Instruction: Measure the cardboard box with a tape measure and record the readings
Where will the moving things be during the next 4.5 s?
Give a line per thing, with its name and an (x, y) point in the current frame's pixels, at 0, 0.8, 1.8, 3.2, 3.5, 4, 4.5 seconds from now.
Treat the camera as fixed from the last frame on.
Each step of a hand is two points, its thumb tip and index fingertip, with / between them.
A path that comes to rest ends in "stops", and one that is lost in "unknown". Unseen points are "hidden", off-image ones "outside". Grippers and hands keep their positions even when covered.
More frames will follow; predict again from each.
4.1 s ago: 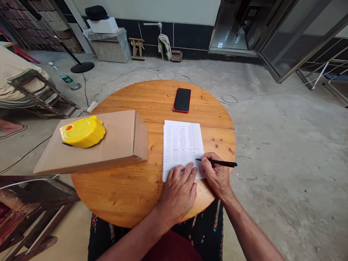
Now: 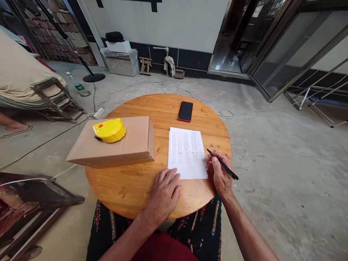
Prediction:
brown cardboard box: (115, 142) (115, 142) (115, 142) (115, 142) (116, 143) (122, 153) (136, 157)
yellow tape measure: (110, 130) (110, 130) (110, 130) (110, 130) (110, 130) (156, 122) (181, 148)
black pen: (222, 165) (197, 171) (185, 154) stops
left hand: (176, 184)/(181, 176) (169, 188)/(175, 179) (171, 189)/(177, 178) (85, 191)/(80, 175) (69, 155)/(66, 145) (74, 170)/(79, 155) (110, 184)/(106, 172)
right hand: (214, 158)/(211, 154) (195, 169)/(190, 160) (200, 163)/(193, 156) (180, 146)/(181, 137) (116, 142)/(118, 117) (147, 127)/(153, 114) (187, 145)/(184, 138)

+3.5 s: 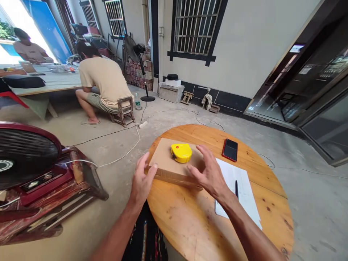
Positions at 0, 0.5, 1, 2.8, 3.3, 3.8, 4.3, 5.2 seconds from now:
brown cardboard box: (178, 164) (181, 174) (191, 183) (196, 179) stops
yellow tape measure: (182, 152) (236, 164) (243, 194) hidden (173, 244) (231, 212) (273, 189) (276, 190)
left hand: (154, 164)/(149, 154) (153, 177)/(152, 164) (169, 201)/(163, 186) unknown
right hand: (190, 166)/(196, 147) (236, 169)/(231, 155) (257, 195)/(248, 184) unknown

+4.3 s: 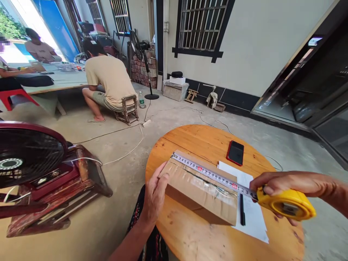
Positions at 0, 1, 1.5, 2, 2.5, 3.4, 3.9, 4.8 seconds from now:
brown cardboard box: (200, 188) (200, 186) (201, 182) (201, 179) (200, 180) (201, 179) (201, 179) (191, 183)
yellow tape measure: (287, 204) (286, 204) (288, 228) outside outside outside outside (250, 211)
left hand: (166, 172)/(167, 162) (168, 172)/(167, 164) (170, 174)/(167, 164) (177, 185)/(165, 169) (178, 186)/(171, 169) (179, 186)/(171, 169) (179, 186)/(168, 167) (165, 188)/(164, 174)
right hand: (268, 189)/(253, 195) (272, 196)/(258, 199) (274, 203)/(257, 207) unknown

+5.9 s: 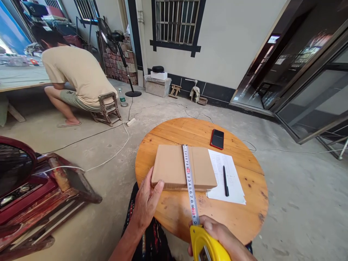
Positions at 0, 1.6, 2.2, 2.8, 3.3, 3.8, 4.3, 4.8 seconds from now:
brown cardboard box: (183, 167) (183, 168) (183, 168) (177, 162) (168, 153) stops
yellow tape measure: (208, 246) (222, 248) (181, 163) (182, 149) stops
black pen: (226, 181) (226, 181) (226, 181) (226, 181) (226, 181) (237, 184) (285, 199) (257, 193)
left hand: (160, 180)/(153, 167) (153, 189)/(152, 178) (152, 192)/(147, 177) (161, 179)/(155, 172) (165, 193)/(163, 184) (209, 202)/(215, 195) (211, 198)/(213, 191) (209, 194)/(212, 191)

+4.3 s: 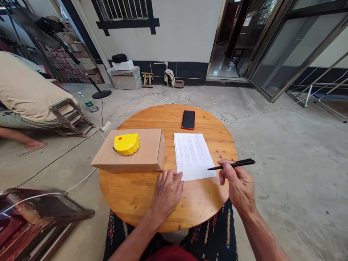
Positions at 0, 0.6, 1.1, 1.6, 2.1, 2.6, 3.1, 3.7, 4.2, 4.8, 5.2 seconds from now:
black pen: (232, 165) (213, 164) (194, 162) (192, 163) stops
right hand: (226, 163)/(219, 163) (205, 161)/(202, 161) (187, 159)/(185, 163) (185, 161)/(183, 163) (183, 162)/(181, 164) (183, 163)/(181, 164) (183, 164)/(182, 168) stops

